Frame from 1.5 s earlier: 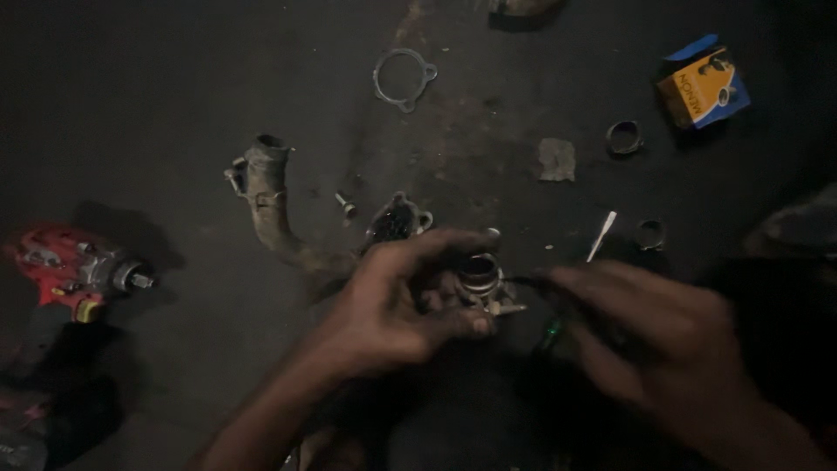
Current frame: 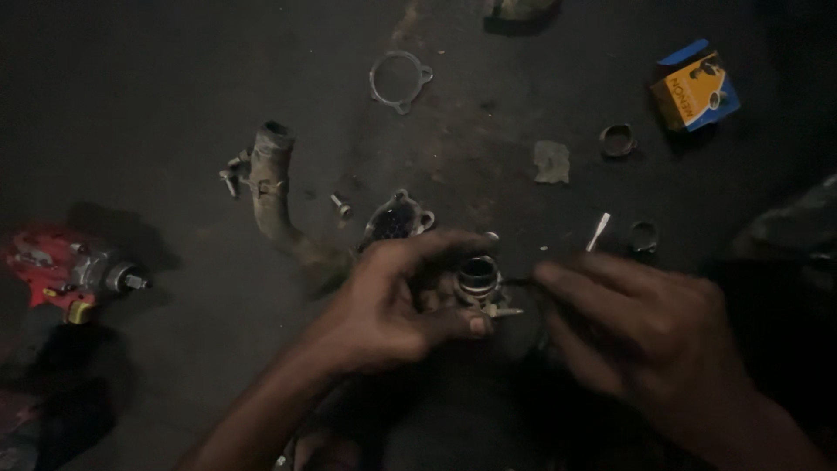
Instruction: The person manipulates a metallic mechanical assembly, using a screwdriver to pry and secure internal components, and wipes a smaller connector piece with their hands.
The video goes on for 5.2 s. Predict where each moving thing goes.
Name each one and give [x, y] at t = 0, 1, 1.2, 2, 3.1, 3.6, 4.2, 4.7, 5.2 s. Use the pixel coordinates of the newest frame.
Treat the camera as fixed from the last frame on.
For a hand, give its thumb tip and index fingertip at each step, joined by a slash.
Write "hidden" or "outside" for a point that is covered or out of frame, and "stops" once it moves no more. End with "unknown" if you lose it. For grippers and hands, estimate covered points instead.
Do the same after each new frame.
left hand: [479, 334]/[489, 250] [476, 328]/[490, 246] [482, 324]/[495, 242] [496, 341]/[498, 251] [488, 332]/[492, 247] [491, 335]/[495, 247] [481, 317]/[483, 236] stops
right hand: [558, 328]/[545, 275] [554, 318]/[545, 273] [550, 309]/[538, 261] [550, 321]/[541, 276] [554, 332]/[540, 278] [551, 327]/[542, 277] [543, 321]/[533, 292] [557, 307]/[538, 276] [551, 310]/[532, 268]

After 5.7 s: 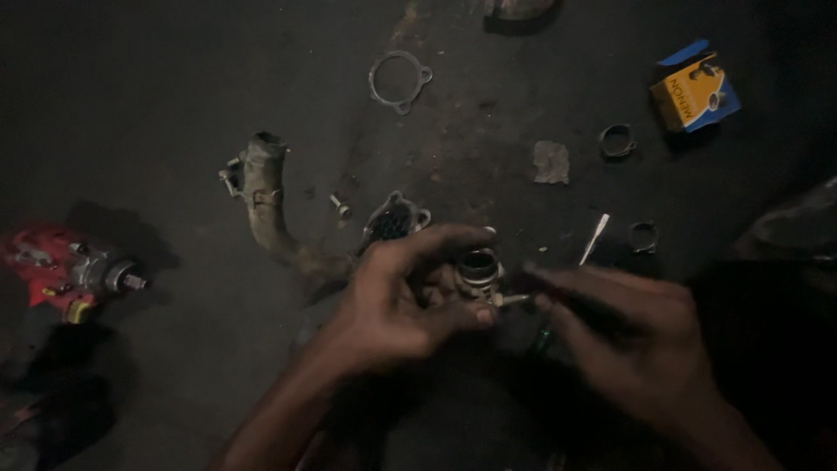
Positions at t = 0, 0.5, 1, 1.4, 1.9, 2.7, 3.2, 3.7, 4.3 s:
thin dark scraping tool: [539, 285] [536, 288] [534, 281] [535, 281] [536, 288] [530, 287] [526, 283] [522, 283] [520, 279]

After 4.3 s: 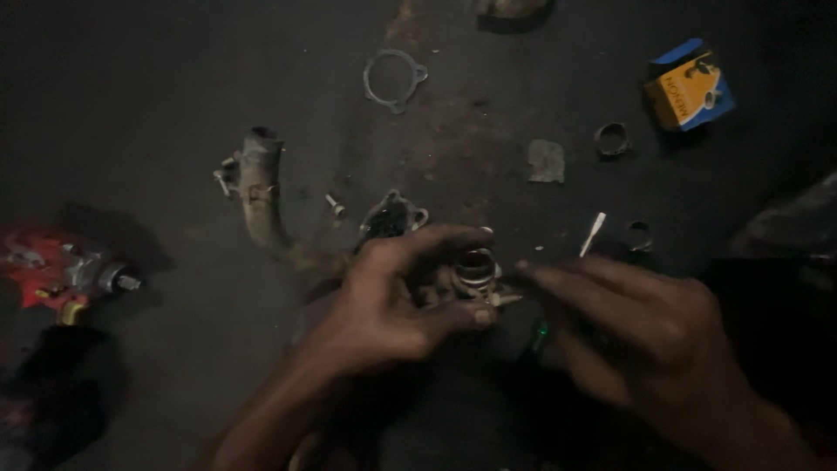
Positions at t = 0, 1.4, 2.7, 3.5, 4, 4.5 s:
metal thermostat housing with hose: [468, 276] [466, 274] [464, 257] [470, 287] [458, 278] [481, 254]
thin dark scraping tool: [522, 280] [519, 274] [568, 260] [541, 283] [522, 266] [545, 253]
left hand: [486, 322]/[487, 238] [486, 320]/[484, 237] [485, 288]/[459, 213] [482, 337]/[476, 250] [442, 315]/[450, 228] [484, 295]/[494, 195]
right hand: [554, 322]/[535, 268] [558, 320]/[535, 260] [534, 259]/[532, 259] [500, 298]/[487, 286] [543, 280]/[477, 236] [516, 269]/[496, 220]

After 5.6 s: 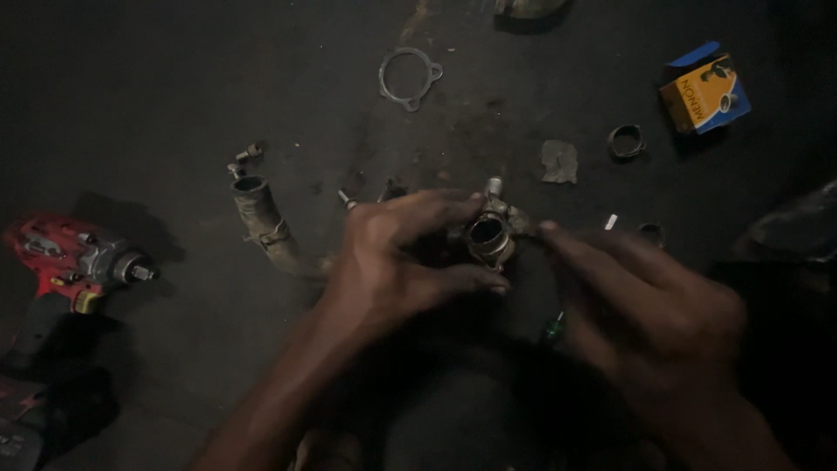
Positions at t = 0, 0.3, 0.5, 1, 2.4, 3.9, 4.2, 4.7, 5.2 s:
thin dark scraping tool: [539, 243] [528, 252] [509, 270] [533, 273] [531, 268] [534, 248] stops
left hand: [497, 278]/[482, 202] [492, 271]/[480, 198] [489, 270]/[480, 195] [497, 280]/[486, 202] [498, 285]/[486, 206] [485, 303]/[495, 218] stops
right hand: [563, 290]/[552, 233] [549, 304]/[543, 255] [543, 326]/[532, 275] [558, 320]/[549, 273] [544, 334]/[560, 273] [559, 296]/[552, 238] [551, 287]/[555, 249] [546, 286]/[558, 245] [546, 281]/[556, 234]

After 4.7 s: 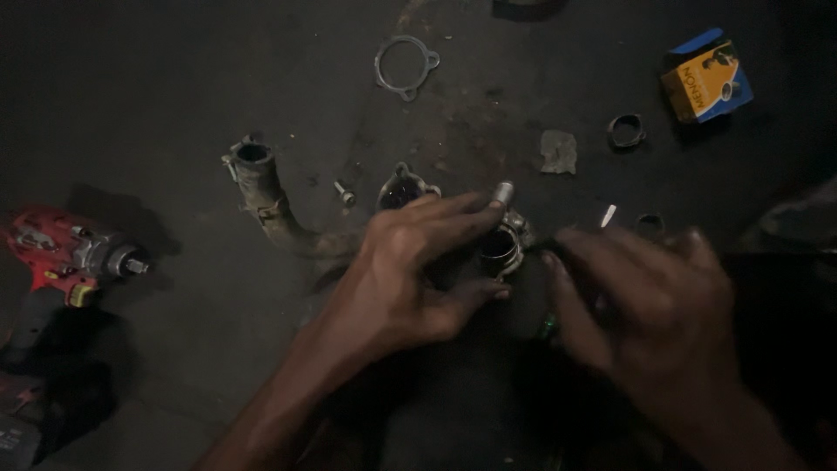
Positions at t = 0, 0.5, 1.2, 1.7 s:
left hand: [493, 297]/[499, 209] [489, 294]/[499, 209] [492, 295]/[506, 210] [490, 274]/[514, 197]
right hand: [554, 283]/[566, 242] [554, 278]/[565, 230] [564, 292]/[558, 237] [571, 276]/[567, 222]

